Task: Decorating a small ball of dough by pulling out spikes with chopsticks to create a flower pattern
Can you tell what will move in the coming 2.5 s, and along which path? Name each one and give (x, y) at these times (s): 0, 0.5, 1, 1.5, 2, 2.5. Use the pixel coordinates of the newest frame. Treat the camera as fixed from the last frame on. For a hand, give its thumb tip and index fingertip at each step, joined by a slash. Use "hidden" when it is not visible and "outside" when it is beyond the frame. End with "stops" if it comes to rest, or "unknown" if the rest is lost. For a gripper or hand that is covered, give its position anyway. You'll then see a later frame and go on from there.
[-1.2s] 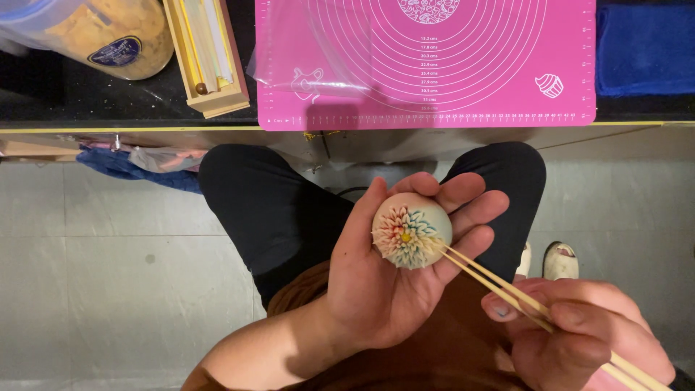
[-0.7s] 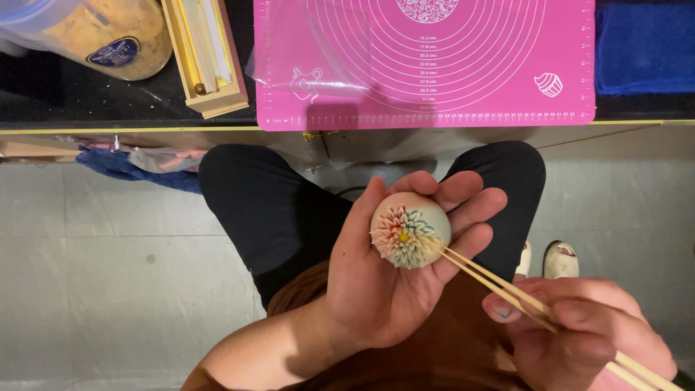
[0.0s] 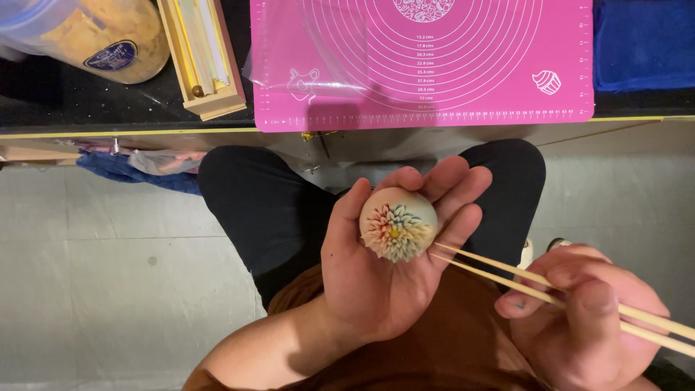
right hand: (590, 290)/(546, 281) (587, 275)/(552, 270) (584, 273)/(551, 263) (575, 265)/(542, 260) (574, 266)/(542, 268) (576, 273)/(541, 272)

